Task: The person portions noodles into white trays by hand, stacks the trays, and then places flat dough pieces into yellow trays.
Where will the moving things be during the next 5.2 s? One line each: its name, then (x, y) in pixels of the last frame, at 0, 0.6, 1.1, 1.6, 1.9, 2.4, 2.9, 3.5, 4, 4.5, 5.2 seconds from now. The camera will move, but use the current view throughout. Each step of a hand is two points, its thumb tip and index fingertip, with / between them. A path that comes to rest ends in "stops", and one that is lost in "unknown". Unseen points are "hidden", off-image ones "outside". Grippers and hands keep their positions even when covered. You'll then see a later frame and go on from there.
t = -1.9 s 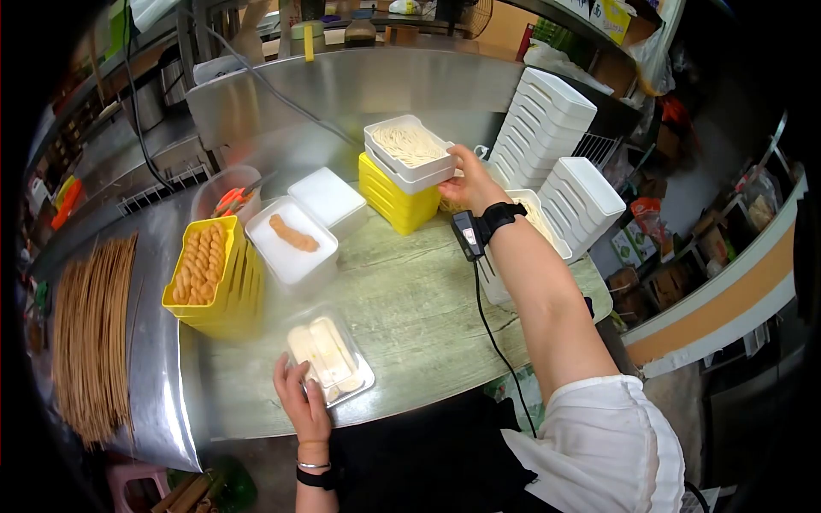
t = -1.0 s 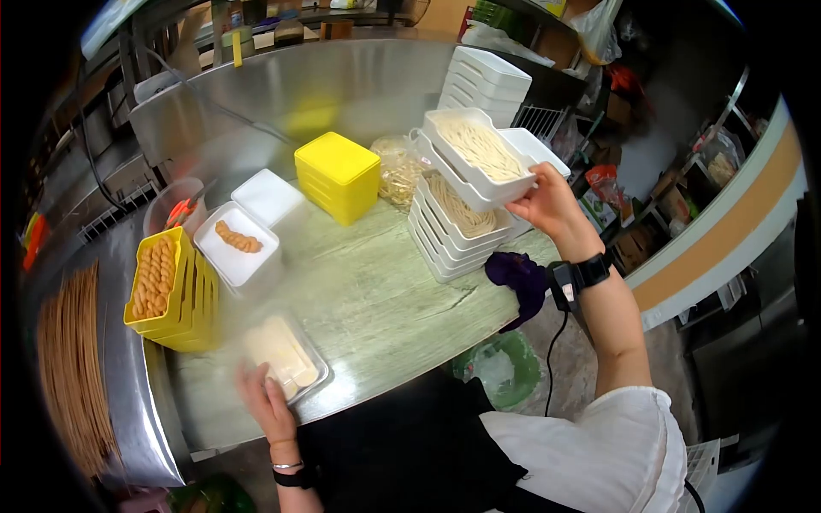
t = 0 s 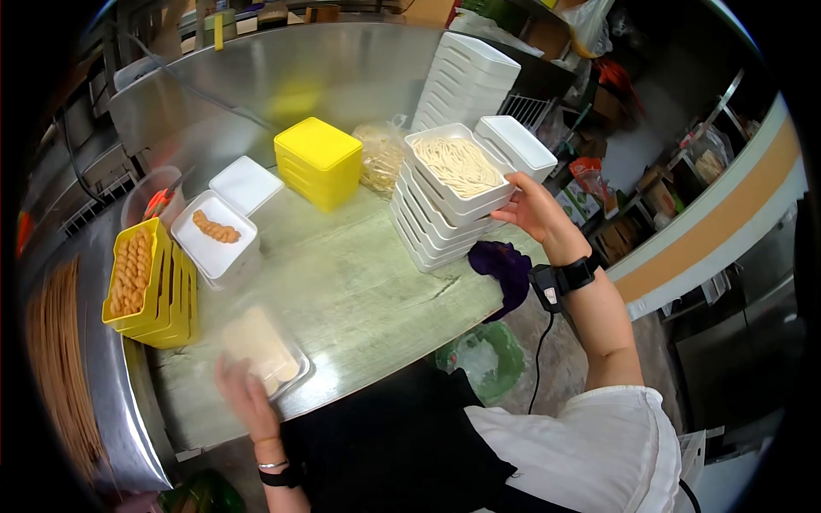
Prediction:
yellow plastic tray: (317, 162) (317, 162) (317, 162) (317, 162) (317, 162) (317, 162) (307, 159) (344, 302) (342, 304) (341, 335) (309, 341)
yellow plastic tray: (317, 144) (317, 144) (317, 144) (317, 144) (317, 144) (317, 144) (304, 142) (369, 287) (405, 303) (410, 316) (373, 323)
left hand: (248, 377)/(244, 363) (248, 377)/(244, 363) (251, 378)/(244, 363) (249, 377)/(244, 363) (250, 376)/(243, 363) (248, 375)/(240, 362) (250, 376)/(240, 364) (280, 387)/(260, 370) (376, 369)/(366, 362) (357, 384)/(358, 382) (354, 380)/(344, 372)
right hand: (508, 174)/(495, 175) (511, 176)/(495, 179) (507, 177)/(491, 181) (514, 181)/(505, 179) (380, 221)/(381, 185) (305, 180)/(316, 129) (313, 178)/(320, 129) (383, 303)/(356, 299) (436, 309)/(404, 307) (440, 316)/(425, 293) (396, 312)/(381, 293)

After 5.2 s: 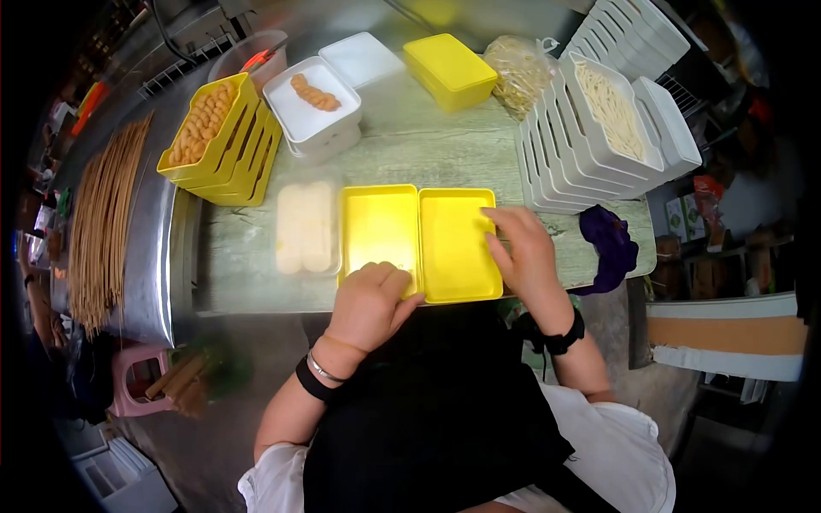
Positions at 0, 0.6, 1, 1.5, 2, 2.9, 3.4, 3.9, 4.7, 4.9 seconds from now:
yellow plastic tray: (380, 237) (412, 176) (417, 125) stops
yellow plastic tray: (459, 244) (445, 247) (413, 189) stops
yellow plastic tray: (450, 64) (450, 64) (450, 64) (438, 56) (476, 83) (410, 266) (407, 267) (395, 281) stops
clear plastic box of flat dough pieces: (308, 227) (308, 227) (308, 227) (308, 227) (308, 227) (308, 227) (298, 249) (270, 278) (255, 274) (255, 273)
clear plastic lid: (308, 224) (308, 224) (308, 224) (308, 224) (308, 224) (308, 224) (297, 247) (271, 275) (258, 262) (259, 262)
left hand: (411, 297)/(404, 285) (261, 266)/(262, 258) (257, 252)/(260, 242) (259, 252)/(261, 243) (261, 254)/(261, 242) (272, 249)/(266, 235) (273, 276)/(271, 264) (271, 293)/(288, 293) (260, 261)/(265, 242) (265, 261)/(261, 244)
right hand: (488, 241)/(481, 213) (446, 207)/(444, 208) (417, 158)/(417, 148) (429, 83)/(457, 47) (490, 93)/(474, 76) (453, 244)/(440, 227) (406, 279)/(399, 255) (294, 324)/(289, 319) (278, 308)/(281, 299) (281, 303)/(290, 298)

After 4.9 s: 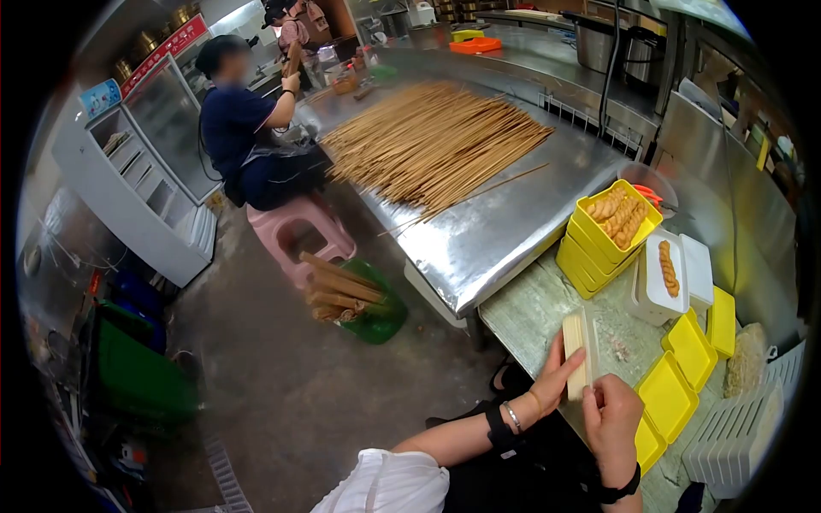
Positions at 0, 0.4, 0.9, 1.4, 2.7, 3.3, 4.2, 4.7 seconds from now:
clear plastic box of flat dough pieces: (580, 353) (582, 357) (588, 367) (586, 369) (588, 370) (577, 361) stops
clear plastic lid: (590, 350) (591, 355) (595, 365) (593, 368) (597, 368) (590, 359) stops
left hand: (581, 349)/(569, 326) (589, 353)/(569, 328) (593, 362)/(582, 335) (591, 363)/(582, 336) (591, 366)/(582, 338) (574, 349)/(581, 340) (571, 349)/(582, 343) (569, 346)/(584, 340)
right hand: (588, 392)/(597, 396) (600, 386)/(608, 390) (608, 374)/(610, 380) (607, 375)/(607, 382) (609, 416)/(613, 389) (595, 413)/(600, 399) (589, 416)/(594, 400) (595, 406)/(597, 386)

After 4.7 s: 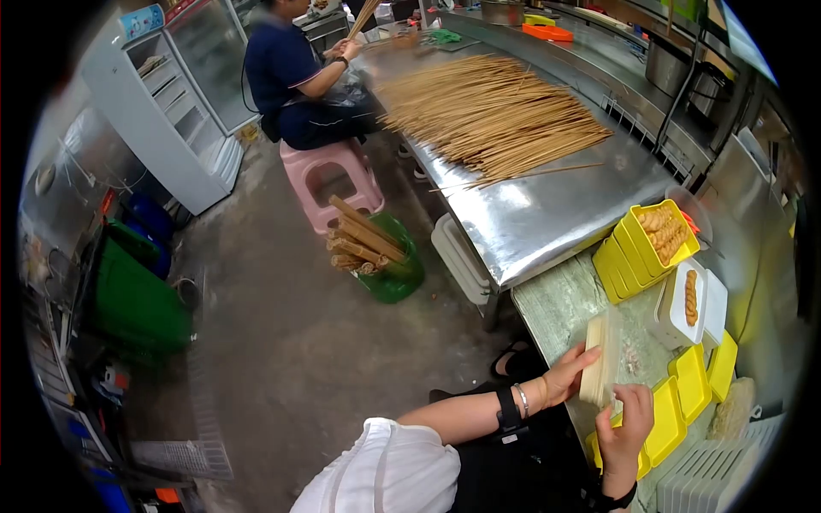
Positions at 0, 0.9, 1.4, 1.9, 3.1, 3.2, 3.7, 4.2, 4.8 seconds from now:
clear plastic box of flat dough pieces: (595, 360) (587, 359) (583, 358) (591, 357) (603, 361) (601, 360) (590, 352) (595, 348) (590, 343)
clear plastic lid: (608, 362) (608, 364) (724, 371) (681, 430) hidden hidden hidden hidden hidden
left hand: (595, 345)/(606, 344) (572, 336)/(596, 341) (585, 334)/(611, 343) (587, 309)/(588, 294) (592, 391)/(606, 383) (588, 397)/(599, 391) (564, 361)/(578, 365) (620, 355)/(631, 353) (621, 358)/(628, 352)
right hand: (609, 410)/(616, 391) (622, 400)/(626, 389) (704, 402)/(700, 395) (679, 484)/(677, 475) (603, 467)/(622, 458) (600, 467)/(614, 462) (590, 474)/(595, 473) (583, 467)/(590, 468) (585, 464)/(591, 464)

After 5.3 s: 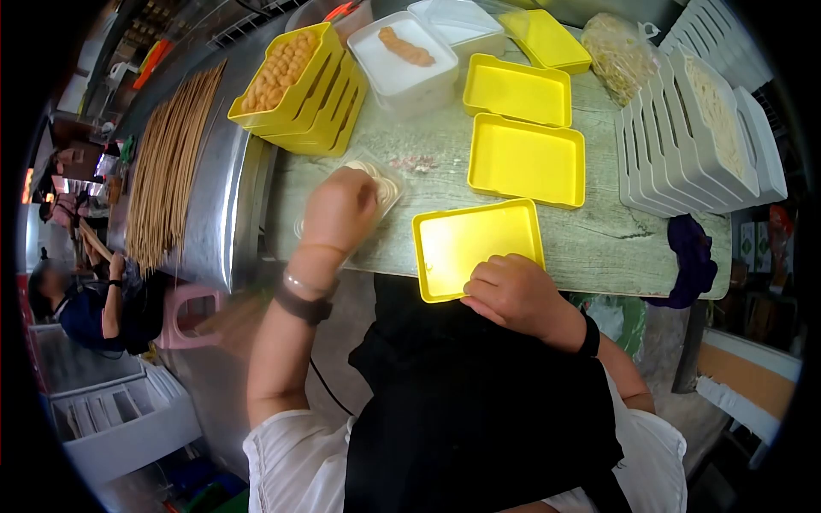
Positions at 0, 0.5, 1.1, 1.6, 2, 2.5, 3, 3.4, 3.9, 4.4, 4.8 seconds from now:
left hand: (375, 196)/(369, 188) (375, 195)/(368, 189) (301, 198)/(292, 184) (382, 204)/(366, 189) (379, 205)/(368, 190) (378, 201)/(367, 192) (364, 191)/(359, 187) (295, 200)/(295, 192) (366, 197)/(357, 182) (379, 193)/(376, 182) (369, 194)/(370, 185)

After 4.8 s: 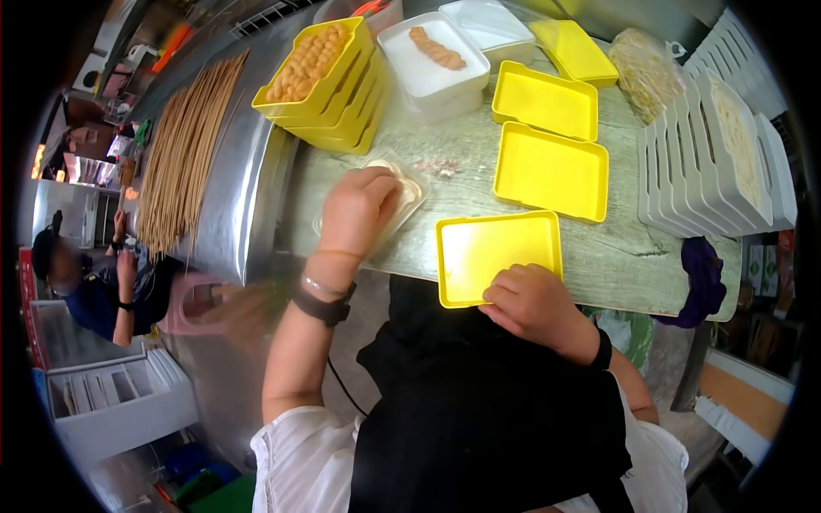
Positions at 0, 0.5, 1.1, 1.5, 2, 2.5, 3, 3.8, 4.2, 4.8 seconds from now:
yellow plastic tray: (499, 259) (509, 245) (512, 244) (495, 255) stops
flat oval dough piece: (393, 200) (378, 216) (272, 255) (389, 218) (496, 268) (496, 238) stops
flat oval dough piece: hidden hidden hidden hidden (357, 198) (357, 198) (357, 198) (372, 182) (370, 180) (270, 216)
left hand: (394, 194)/(396, 186) (385, 199)/(375, 192) (237, 247)/(229, 237) (291, 221)/(314, 184) (453, 272)/(452, 254) (456, 243)/(456, 237) (452, 234)/(452, 234) (380, 184)/(368, 177) (376, 173)/(366, 172) (238, 218)/(253, 195)
right hand: (486, 310)/(502, 305) (480, 310)/(484, 302) (478, 310)/(479, 296) (447, 255)/(427, 219) (541, 270)/(547, 255) (538, 238)/(540, 236) (538, 235)/(544, 241) (548, 257)/(549, 249) (549, 258)/(550, 250) (538, 260)/(538, 249)

